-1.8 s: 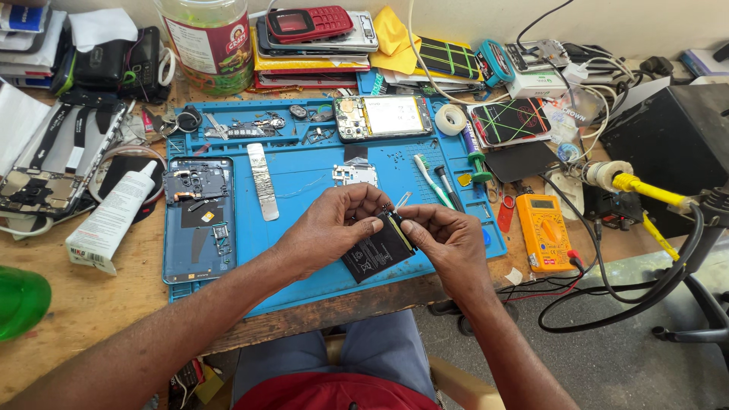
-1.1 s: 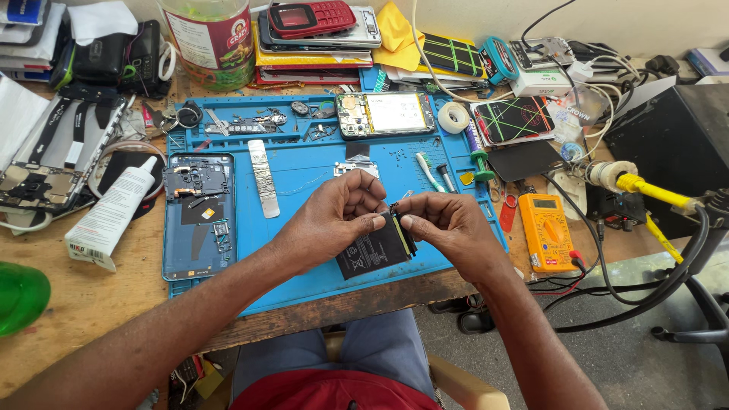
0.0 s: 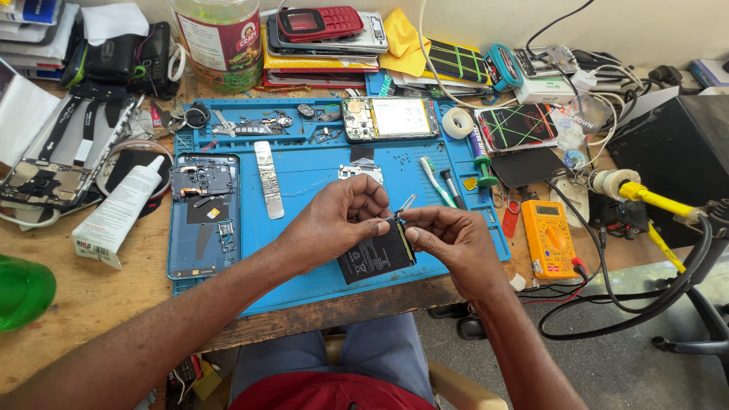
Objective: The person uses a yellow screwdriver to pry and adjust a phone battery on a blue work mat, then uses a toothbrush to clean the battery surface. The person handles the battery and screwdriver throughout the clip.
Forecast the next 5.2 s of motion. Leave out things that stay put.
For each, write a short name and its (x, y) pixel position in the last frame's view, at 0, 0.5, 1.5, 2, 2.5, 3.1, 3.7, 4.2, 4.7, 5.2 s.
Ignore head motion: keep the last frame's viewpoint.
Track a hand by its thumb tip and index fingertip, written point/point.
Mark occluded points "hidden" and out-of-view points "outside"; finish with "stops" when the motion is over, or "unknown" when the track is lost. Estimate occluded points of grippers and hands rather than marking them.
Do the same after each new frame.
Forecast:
black phone battery: (377, 251) (377, 250) (378, 253) (374, 252) (374, 252) (373, 252) (385, 239) (383, 230) (395, 226) (394, 224)
left hand: (388, 226)/(386, 211) (388, 227)/(393, 215) (389, 228)/(392, 215) (388, 219)/(388, 211) (385, 217)/(386, 210) (384, 226)/(389, 204) (391, 220)/(392, 199) (395, 212)/(392, 214) (396, 222)/(397, 213) (391, 213)/(392, 208)
right hand: (410, 234)/(404, 218) (409, 232)/(403, 219) (405, 236)/(402, 220) (400, 237)/(396, 221) (398, 234)/(393, 218) (400, 235)/(397, 220) (407, 231)/(407, 226) (404, 227)/(406, 215) (415, 228)/(419, 220) (416, 224)/(418, 214)

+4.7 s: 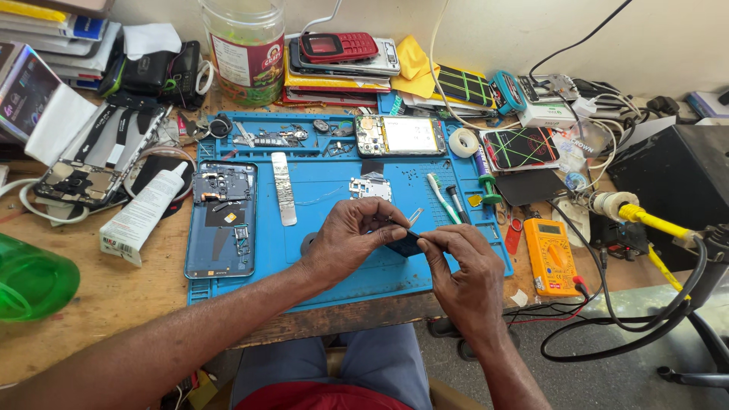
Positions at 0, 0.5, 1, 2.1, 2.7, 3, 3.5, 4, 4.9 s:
black phone battery: (403, 240) (402, 238) (405, 241) (393, 241) (418, 203) (426, 228) (433, 232) (499, 242) (481, 242)
open phone chassis with black flex cables: (104, 149) (104, 149) (104, 149) (104, 149) (104, 149) (104, 149) (165, 108) (418, 265) (428, 278)
left hand: (404, 236)/(406, 228) (400, 227)/(401, 223) (402, 228)/(401, 221) (394, 217)/(393, 214) (130, 118)/(94, 73) (172, 170)/(130, 141) (175, 161)/(97, 67) (374, 274)/(437, 222) (392, 279)/(415, 256)
right hand: (422, 243)/(427, 235) (424, 239)/(426, 229) (414, 232)/(418, 224) (405, 227)/(412, 217) (446, 190)/(445, 194) (455, 216)/(452, 214) (462, 208)/(453, 208) (517, 233)/(513, 219) (497, 237)/(510, 202)

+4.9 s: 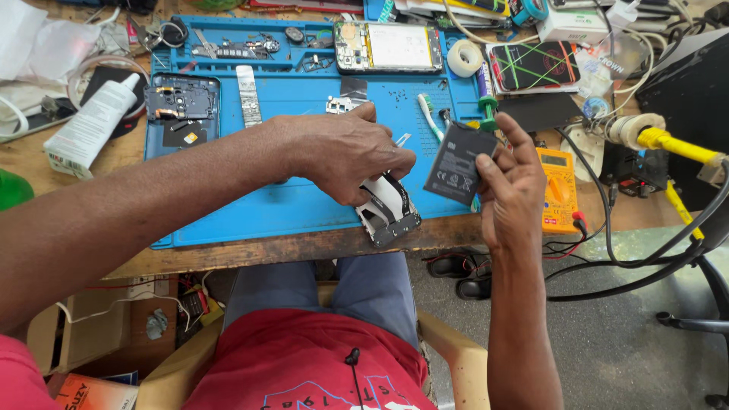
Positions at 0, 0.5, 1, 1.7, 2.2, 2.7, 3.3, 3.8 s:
black phone battery: (460, 164) (432, 170) (405, 175) (398, 178) (381, 191) (374, 187) (367, 190) (373, 175)
open phone chassis with black flex cables: (380, 197) (368, 191) (368, 191) (368, 191) (368, 191) (368, 191) (346, 186) (356, 171)
left hand: (354, 204)/(382, 180) (400, 182)/(412, 191) (338, 174)/(330, 166) (373, 235)/(368, 220) (365, 233)/(364, 221) (330, 236)/(319, 182) (329, 191)/(358, 174) (356, 202)/(369, 162)
right hand: (478, 156)/(500, 115) (427, 151)/(429, 113) (418, 166)/(412, 126) (408, 167)/(402, 132) (399, 177)/(378, 153) (377, 227)/(423, 153) (358, 252)/(389, 194) (370, 218)/(388, 197)

